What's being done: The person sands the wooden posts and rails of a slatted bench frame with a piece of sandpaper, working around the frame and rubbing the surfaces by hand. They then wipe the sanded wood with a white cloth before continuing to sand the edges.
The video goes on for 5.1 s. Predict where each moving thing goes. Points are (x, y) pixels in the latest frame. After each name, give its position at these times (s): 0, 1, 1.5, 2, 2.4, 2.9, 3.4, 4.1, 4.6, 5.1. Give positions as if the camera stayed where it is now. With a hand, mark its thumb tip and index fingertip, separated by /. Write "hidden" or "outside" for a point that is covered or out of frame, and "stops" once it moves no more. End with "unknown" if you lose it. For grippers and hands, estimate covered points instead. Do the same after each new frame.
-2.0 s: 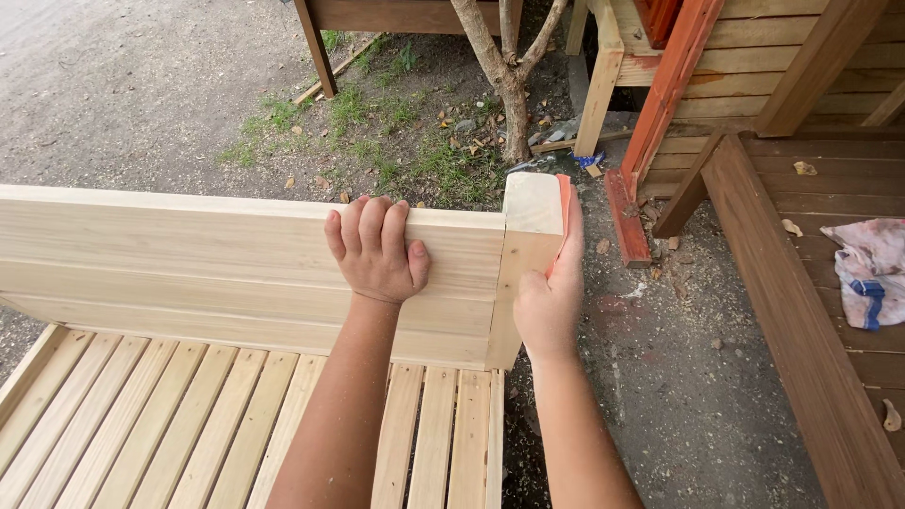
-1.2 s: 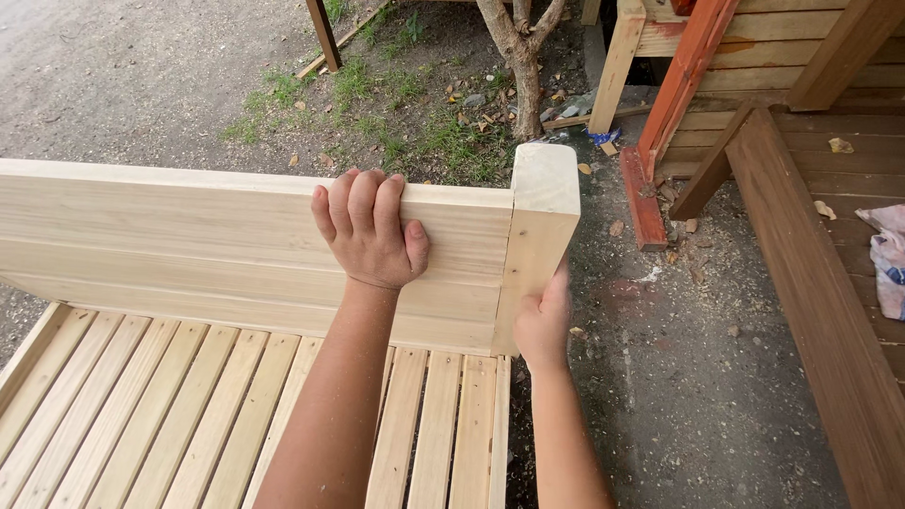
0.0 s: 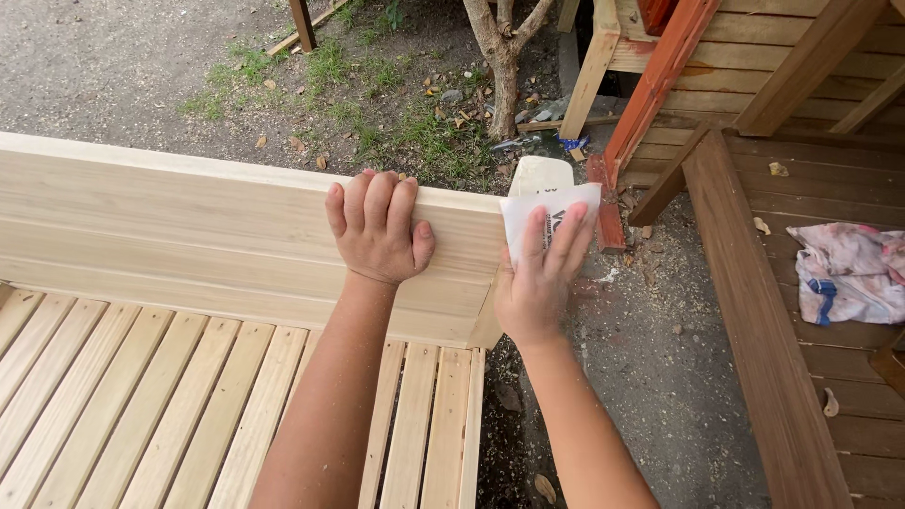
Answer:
orange and white sandpaper: (550, 221) (520, 221) (479, 233) (426, 268) (431, 234) (371, 234) (387, 239) (416, 233) (417, 236) (360, 217)
left hand: (422, 217)/(408, 177) (411, 224)/(412, 170) (448, 261)/(403, 225) (414, 267)/(379, 250) (463, 216)/(385, 230) (382, 224)/(353, 235) (401, 222)/(355, 229) (459, 218)/(392, 229) (466, 244)/(416, 234) (437, 216)/(375, 210)
right hand: (518, 264)/(546, 230) (513, 244)/(475, 224) (503, 253)/(488, 205) (527, 229)/(528, 176) (495, 188)/(482, 178) (485, 198)/(475, 192) (476, 199)/(466, 207) (464, 202)/(464, 207) (462, 199)/(461, 206) (457, 199)/(457, 204)

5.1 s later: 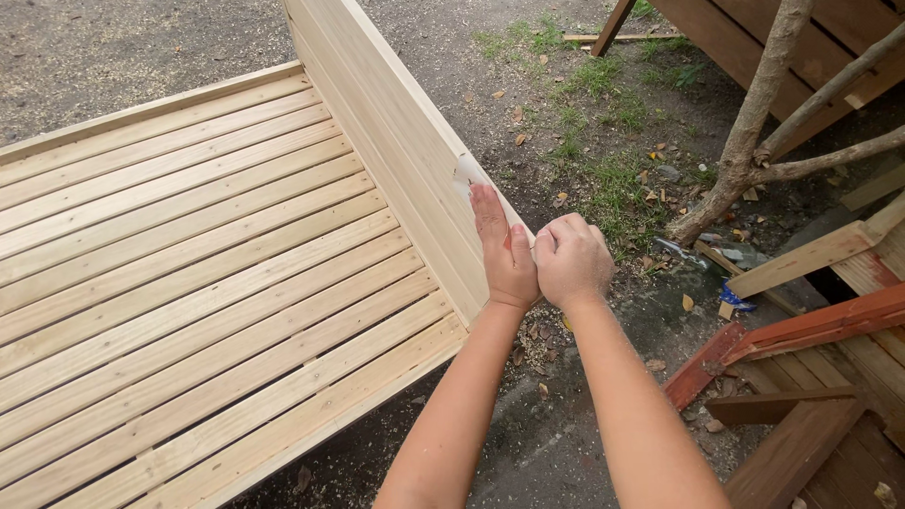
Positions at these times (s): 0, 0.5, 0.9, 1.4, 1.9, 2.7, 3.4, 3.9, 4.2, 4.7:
orange and white sandpaper: (475, 188) (490, 227) (494, 223) (508, 239) (509, 252) (502, 221) (501, 249) (479, 235) (506, 226) (503, 255)
left hand: (519, 229)/(488, 192) (516, 247)/(488, 219) (526, 249)/(497, 216) (537, 272)/(512, 239) (536, 279)/(512, 245) (529, 246)/(508, 212) (522, 271)/(500, 238) (493, 244)/(478, 216) (524, 261)/(504, 225) (522, 281)/(499, 250)
right hand: (545, 232)/(545, 237) (536, 226)/(547, 241) (538, 219)/(547, 237) (534, 221)/(539, 234) (537, 224)/(544, 237) (534, 226)/(543, 238) (536, 220)/(544, 233) stops

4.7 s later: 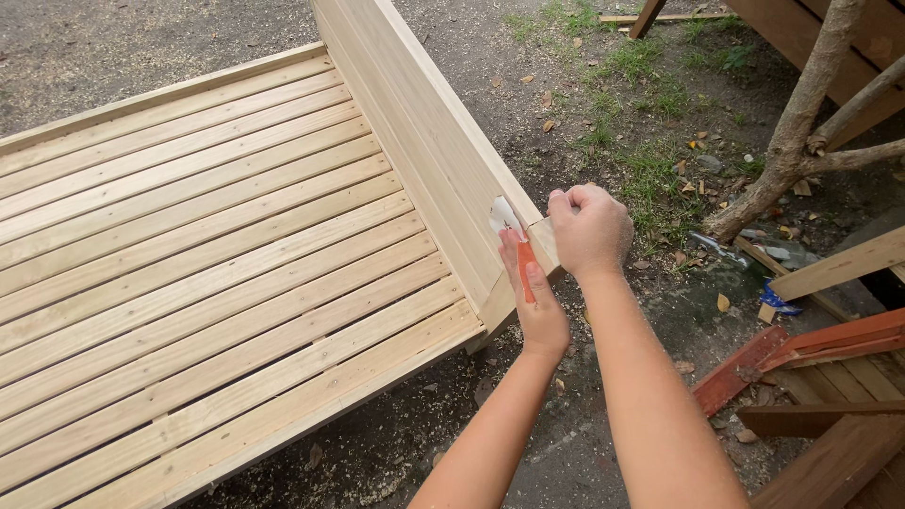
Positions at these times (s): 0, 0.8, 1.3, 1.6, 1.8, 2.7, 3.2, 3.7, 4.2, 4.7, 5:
orange and white sandpaper: (513, 236) (507, 224) (493, 233) (517, 209) (490, 240) (485, 239) (476, 197) (469, 199) (476, 214) (477, 216) (485, 222)
left hand: (532, 264)/(510, 231) (529, 251)/(507, 221) (511, 244)/(491, 221) (546, 249)/(518, 215) (512, 246)/(490, 228) (500, 240)/(483, 218) (494, 208)/(475, 181) (484, 205)/(470, 181) (492, 223)/(478, 200) (494, 228)/(478, 205) (500, 232)/(483, 208)

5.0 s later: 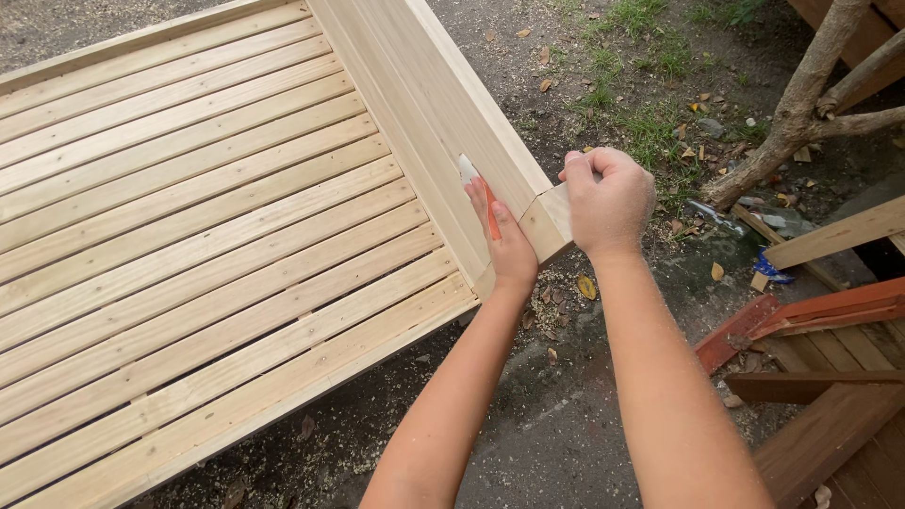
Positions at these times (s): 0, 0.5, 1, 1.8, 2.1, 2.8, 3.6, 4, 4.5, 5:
orange and white sandpaper: (479, 191) (480, 181) (487, 209) (505, 195) (527, 227) (495, 164) (490, 142) (515, 169) (498, 173) (479, 174)
left hand: (496, 201)/(477, 175) (505, 194)/(478, 169) (508, 202)/(485, 189) (525, 204)/(500, 170) (558, 252)/(529, 211) (531, 193)/(501, 155) (517, 165)/(495, 127) (541, 198)/(519, 156) (520, 195)/(500, 161) (499, 191)/(484, 163)
right hand: (573, 153)/(568, 173) (571, 152)/(567, 172) (569, 158)/(573, 167) (559, 162)/(565, 179) (555, 160)/(563, 182) (563, 162)/(567, 175) (568, 161)/(570, 175) (572, 158)/(575, 173) stops

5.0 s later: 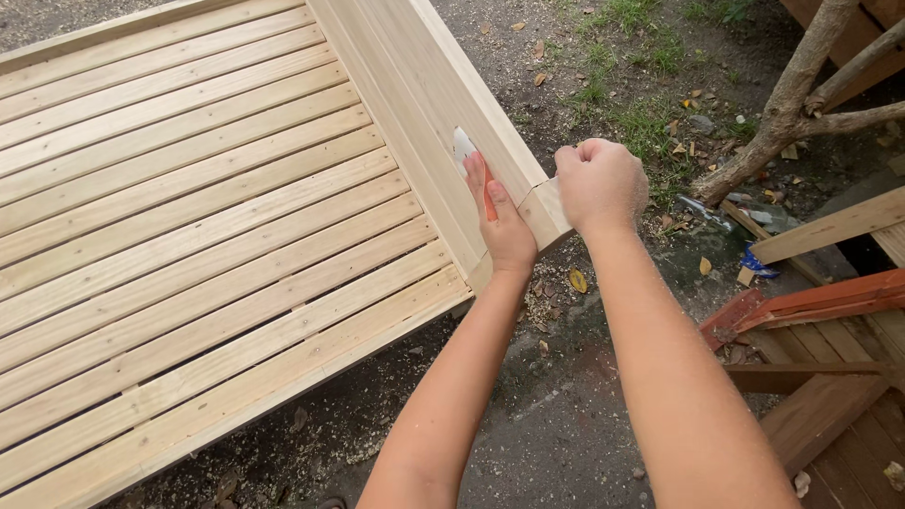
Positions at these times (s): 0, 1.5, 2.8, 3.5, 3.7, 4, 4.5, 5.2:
orange and white sandpaper: (474, 167) (480, 176) (510, 188) (463, 90) (503, 147) (477, 135) (491, 197) (457, 166)
left hand: (494, 184)/(479, 156) (504, 200)/(480, 169) (542, 223)/(509, 179) (488, 104)/(476, 76) (527, 177)/(509, 131) (490, 142)/(470, 112) (510, 209)/(488, 177) (470, 179)/(457, 155)

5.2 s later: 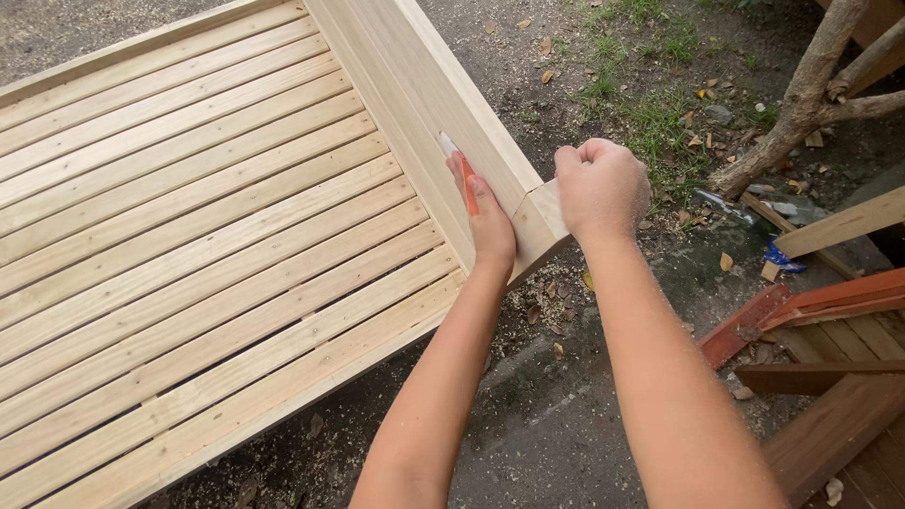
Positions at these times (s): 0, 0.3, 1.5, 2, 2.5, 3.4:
orange and white sandpaper: (460, 168) (457, 164) (502, 187) (485, 140) (466, 117) (401, 19)
left hand: (473, 181)/(459, 157) (473, 171)/(457, 149) (530, 218)/(506, 178) (513, 156)/(493, 116) (488, 129)/(468, 88) (425, 35)/(410, 3)
right hand: (566, 153)/(568, 171) (567, 152)/(567, 168) (554, 154)/(559, 171) (557, 166)/(567, 175) (505, 140)/(517, 163) (486, 92)/(502, 134)

